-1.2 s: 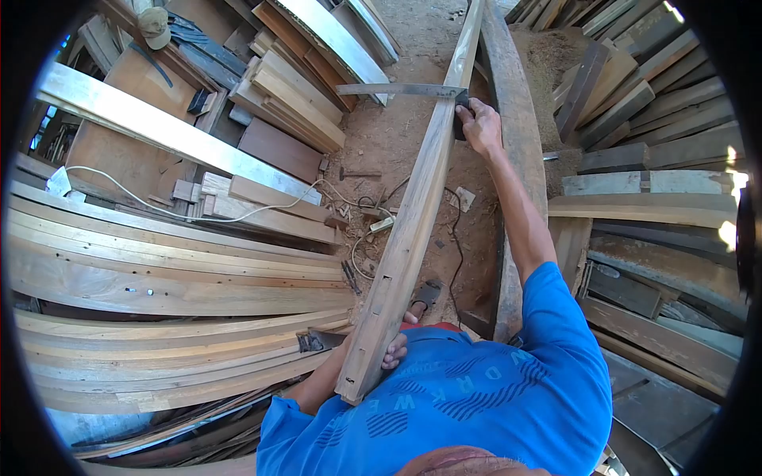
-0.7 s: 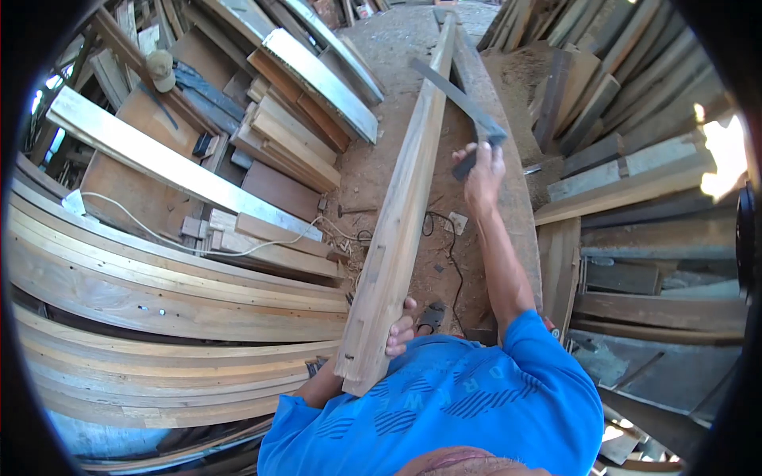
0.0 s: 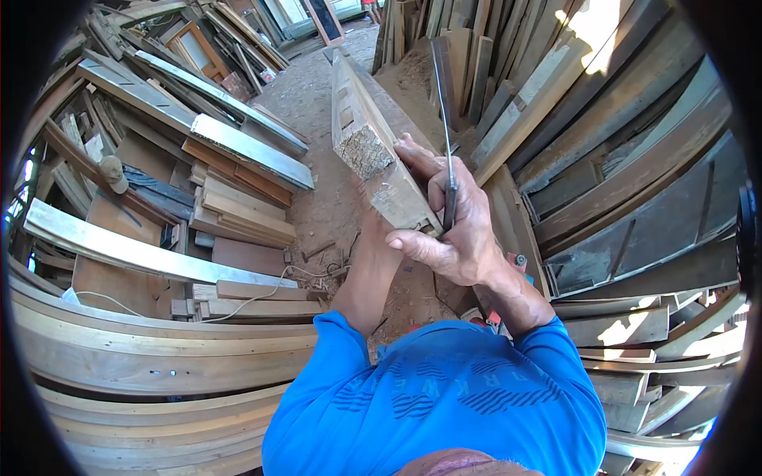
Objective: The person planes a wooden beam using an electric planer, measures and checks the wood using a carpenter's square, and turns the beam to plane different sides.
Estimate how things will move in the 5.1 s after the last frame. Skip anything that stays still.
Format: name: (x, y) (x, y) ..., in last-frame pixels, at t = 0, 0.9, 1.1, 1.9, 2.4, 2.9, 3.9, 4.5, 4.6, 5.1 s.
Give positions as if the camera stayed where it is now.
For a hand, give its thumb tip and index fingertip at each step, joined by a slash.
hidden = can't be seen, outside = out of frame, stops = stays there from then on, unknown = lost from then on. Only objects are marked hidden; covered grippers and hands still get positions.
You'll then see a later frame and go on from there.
long wooden beam: (363, 125) (328, 157) (337, 151) (344, 145) (336, 184) (332, 185) (355, 195) (399, 215) (403, 217) (424, 217)
metal carpenter's square: (448, 149) (441, 141) (431, 135) (432, 124) (378, 138) (336, 184) (386, 154) (559, 325) (557, 340) (547, 343)
left hand: (369, 161)/(401, 141) (307, 166)/(339, 150) (303, 161)/(337, 145) (303, 161)/(332, 149) (331, 239)/(380, 216) (326, 229)/(365, 217) (353, 253)/(389, 249) (423, 302)/(416, 300) (426, 300)/(421, 302) (449, 287)/(446, 302)
right hand: (389, 252)/(434, 197) (361, 217)/(385, 191) (359, 213)/(390, 197) (362, 200)/(395, 182) (375, 182)/(372, 163) (354, 180)/(353, 179) (426, 180)/(420, 183) (534, 337)/(540, 335) (531, 352)/(536, 349) (533, 339)/(540, 335)

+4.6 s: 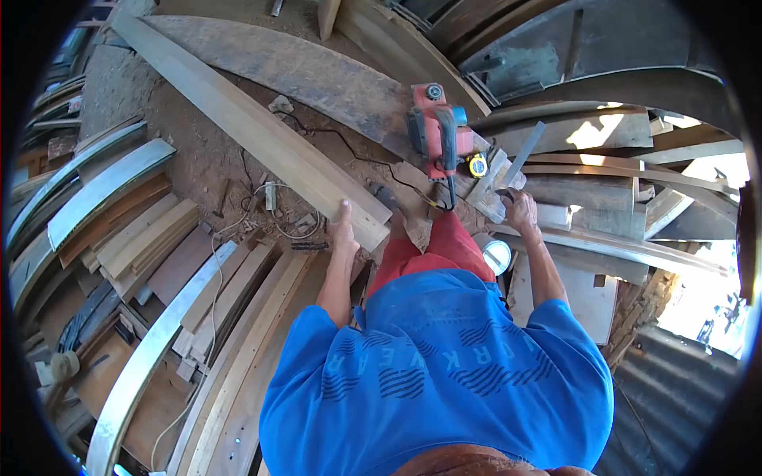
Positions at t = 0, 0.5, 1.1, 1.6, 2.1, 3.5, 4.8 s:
long wooden beam: (256, 131) (281, 109) (256, 93) (260, 89) (249, 123) (287, 104) (283, 97)
left hand: (346, 202)/(344, 200) (362, 169)/(371, 178) (371, 168)/(371, 174) (366, 170)/(368, 178) (339, 219)/(341, 221) (363, 155)/(358, 163) (398, 197)/(379, 176)
right hand: (502, 199)/(506, 191) (498, 182)/(503, 172) (445, 150)/(455, 140) (450, 147)/(464, 128) (436, 152)/(453, 127) (471, 178)/(478, 152) (450, 150)/(458, 140)

